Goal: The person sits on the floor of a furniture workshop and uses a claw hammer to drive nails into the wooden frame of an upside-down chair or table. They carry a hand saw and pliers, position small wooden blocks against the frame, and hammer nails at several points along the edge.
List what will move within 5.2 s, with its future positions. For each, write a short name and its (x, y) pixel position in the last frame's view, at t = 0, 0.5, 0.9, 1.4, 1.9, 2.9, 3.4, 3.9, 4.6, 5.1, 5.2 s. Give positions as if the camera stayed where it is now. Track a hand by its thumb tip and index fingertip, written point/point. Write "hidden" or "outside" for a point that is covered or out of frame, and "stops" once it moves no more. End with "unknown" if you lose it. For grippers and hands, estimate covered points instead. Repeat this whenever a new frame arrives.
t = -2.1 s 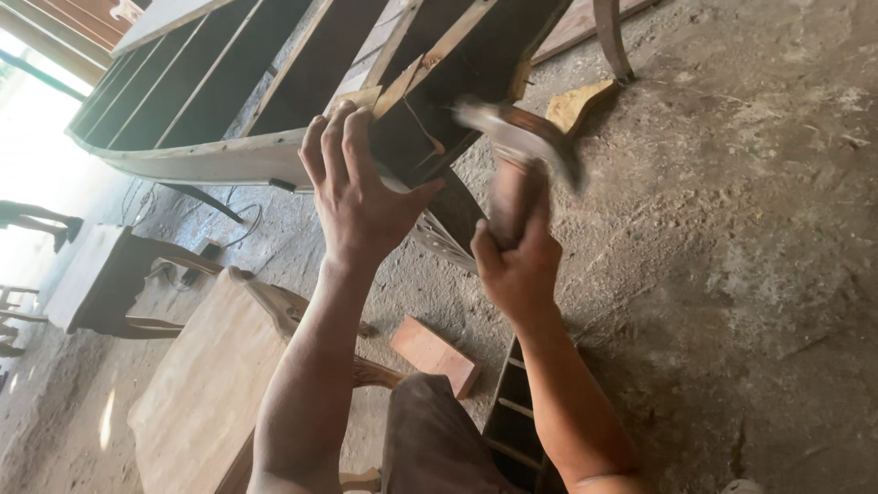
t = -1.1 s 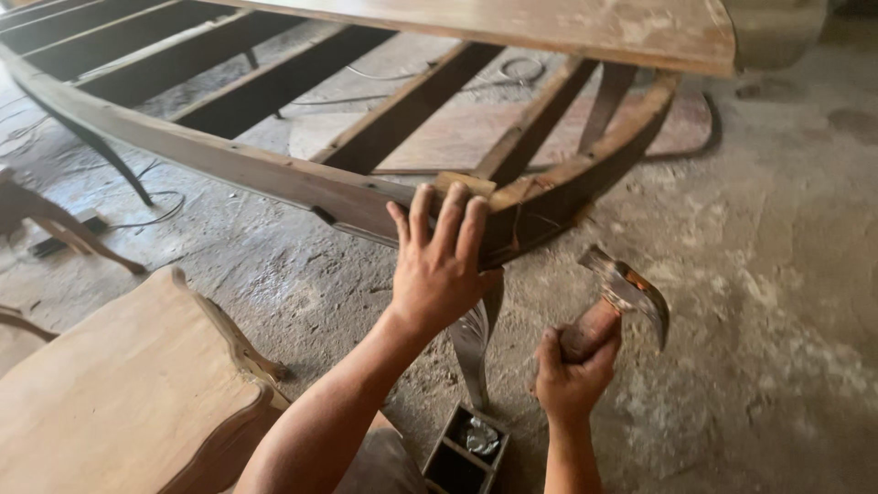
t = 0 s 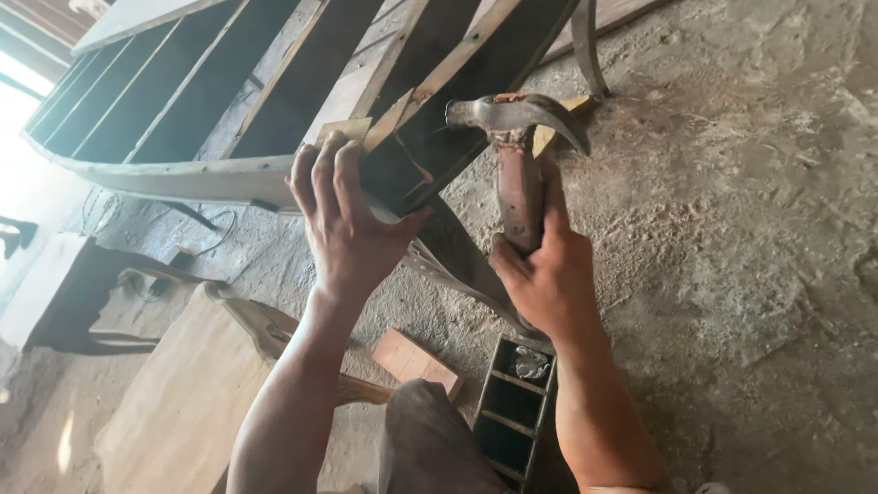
claw hammer with wooden handle: (516, 158) (654, 138) (639, 150) (569, 151) (609, 173) (497, 181) (538, 189) (461, 206) (521, 182) (523, 174) (651, 164)
right hand: (512, 240)/(569, 169) (546, 222)/(609, 155) (538, 230)/(556, 215) (540, 245)/(587, 166) (514, 250)/(540, 206) (514, 260)/(567, 183) (523, 259)/(569, 194) (496, 282)/(525, 208) (524, 264)/(524, 201) (527, 248)/(572, 186) (557, 242)/(622, 191)

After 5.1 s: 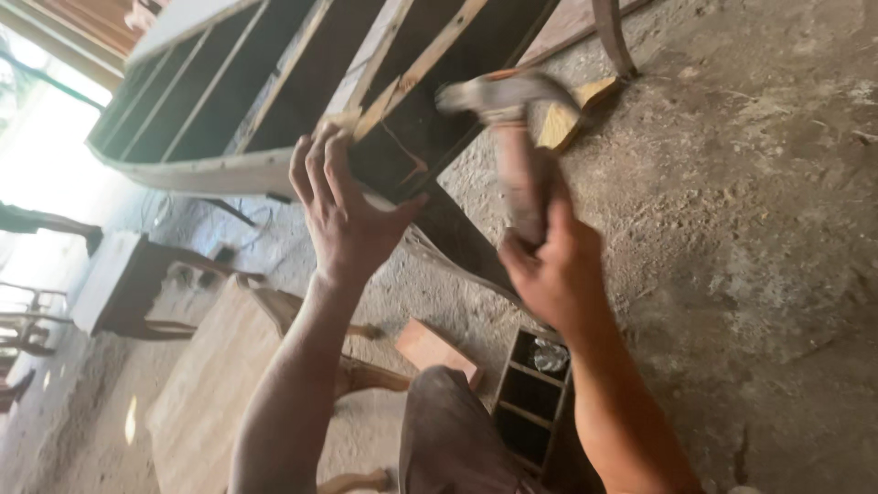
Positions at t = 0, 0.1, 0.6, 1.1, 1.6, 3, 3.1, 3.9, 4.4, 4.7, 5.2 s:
claw hammer with wooden handle: (513, 144) (645, 127) (487, 164) (640, 134) (478, 174) (495, 176) (508, 172) (481, 178) (651, 173) (569, 156) (471, 183)
right hand: (521, 221)/(562, 154) (550, 214)/(617, 157) (502, 241)/(548, 177) (532, 225)/(583, 177) (503, 255)/(542, 206) (472, 261)/(487, 210) (472, 257)/(489, 201) (483, 247)/(527, 187) (512, 235)/(545, 201) (511, 237)/(563, 184) (494, 258)/(531, 185)

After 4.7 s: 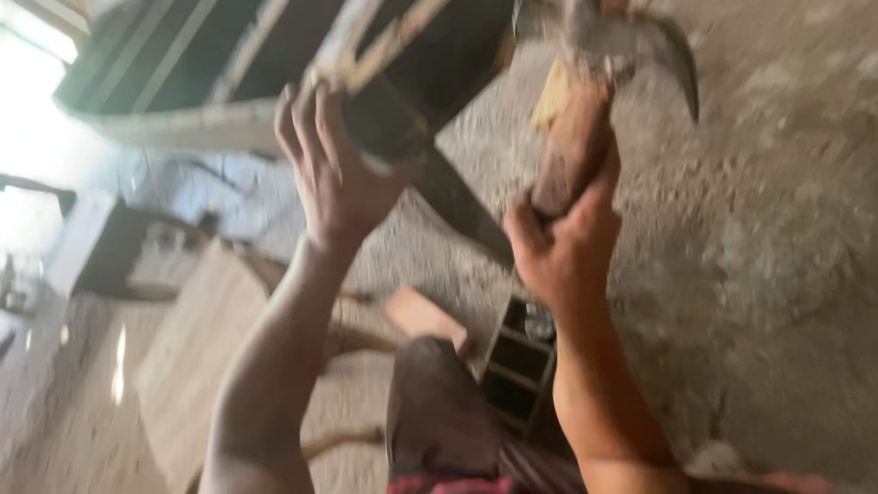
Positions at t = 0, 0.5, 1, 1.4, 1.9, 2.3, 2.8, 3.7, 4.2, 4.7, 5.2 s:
claw hammer with wooden handle: (584, 107) (472, 137) (605, 95) (670, 98) (784, 310) (700, 308) (668, 346) (646, 310) (640, 307) (634, 298) (594, 262)
left hand: (418, 154)/(333, 85) (417, 157)/(336, 82) (416, 150)/(337, 71) (415, 138)/(336, 67) (401, 299)/(334, 275) (511, 319)/(507, 311) (516, 429)/(512, 428) (529, 409)/(528, 400) (548, 378)/(546, 372) (518, 322)/(523, 317) (387, 183)/(383, 173)
right hand: (515, 199)/(576, 140) (495, 222)/(541, 139) (527, 189)/(598, 128) (584, 191)/(676, 125) (779, 243)/(770, 263) (669, 318)/(696, 295) (638, 353)/(654, 338) (607, 333)/(634, 319) (609, 329)/(625, 331) (602, 321)/(617, 318) (569, 283)/(590, 261)

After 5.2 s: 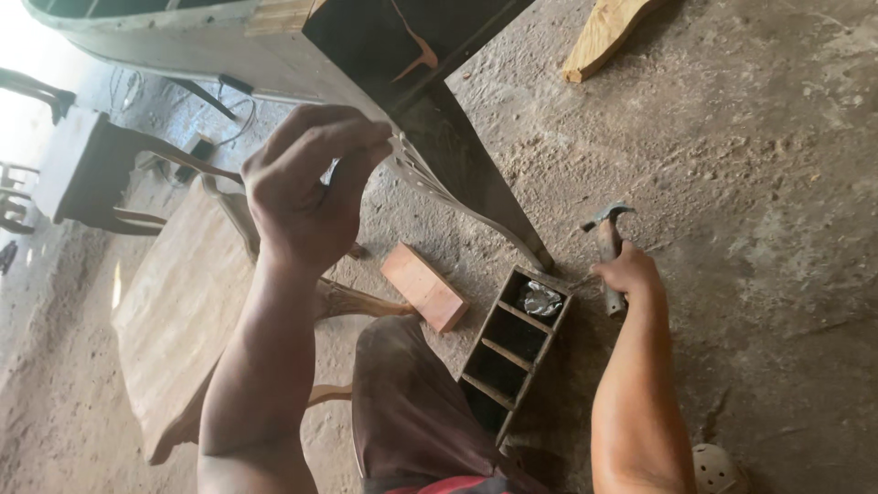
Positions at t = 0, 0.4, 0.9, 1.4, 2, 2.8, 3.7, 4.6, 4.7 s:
claw hammer with wooden handle: (610, 243) (684, 192) (719, 254) (596, 179) (535, 199) (497, 153) (612, 200) (674, 196) (510, 142)
small metal nail: (394, 136) (393, 78) hidden hidden (416, 26) hidden hidden hidden hidden
left hand: (380, 138)/(375, 125) (375, 68)/(373, 70) (284, 90)/(287, 85) (393, 74)/(418, 78) (416, 72)/(444, 34) (358, 45)/(365, 3) unknown
right hand: (579, 263)/(606, 241) (635, 214)/(665, 200) (685, 240)/(707, 221) (538, 234)/(586, 203) (493, 221)/(571, 186) (499, 219)/(573, 184) (507, 228)/(588, 198) (524, 222)/(629, 187) (484, 226)/(561, 170)

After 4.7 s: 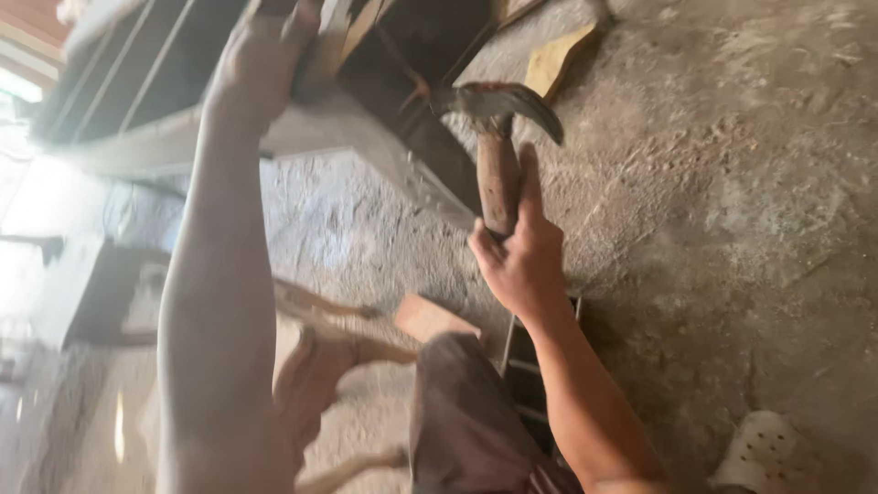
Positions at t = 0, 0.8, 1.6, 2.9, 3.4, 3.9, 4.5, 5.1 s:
claw hammer with wooden handle: (495, 148) (524, 157) (591, 116) (495, 107) (643, 138) (639, 115) outside hidden
left hand: (301, 24)/(292, 29) (311, 47)/(293, 50) (313, 13)/(305, 16) (288, 1)/outside unknown
right hand: (490, 225)/(542, 159) (502, 211)/(561, 158) (527, 193)/(567, 154) (495, 189)/(551, 121) (570, 183)/(641, 139) (623, 176)/(635, 170) outside unknown

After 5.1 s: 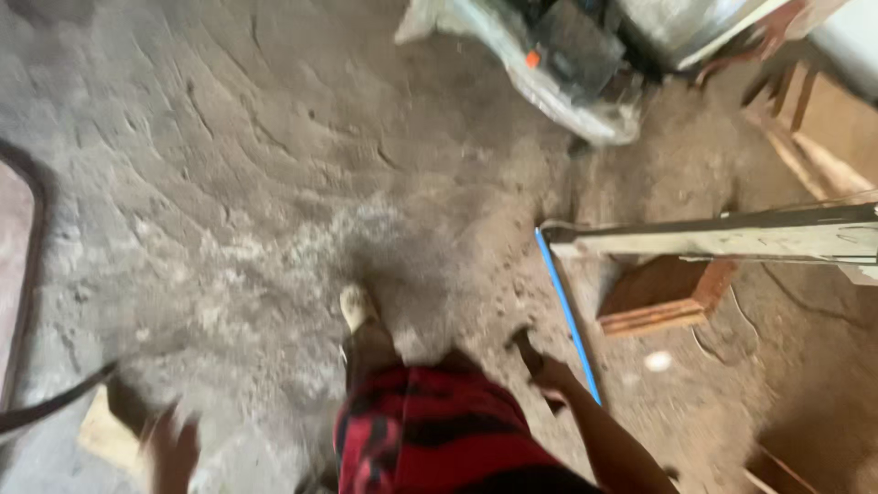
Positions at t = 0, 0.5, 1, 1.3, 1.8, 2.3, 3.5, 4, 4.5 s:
claw hammer with wooden handle: (535, 362) (574, 207) (607, 32) (588, 16) (581, 8) (581, 8) (581, 8) (581, 8) hidden
clear plastic bag: hidden outside outside outside outside outside (485, 3) outside outside
left hand: (217, 399)/(204, 381) (428, 55)/(424, 37) outside outside outside outside (486, 9)/(482, 5) outside outside
right hand: (529, 389)/(538, 369) (552, 214)/(569, 202) (588, 51)/(598, 57) (575, 30)/(582, 35) outside outside outside outside outside

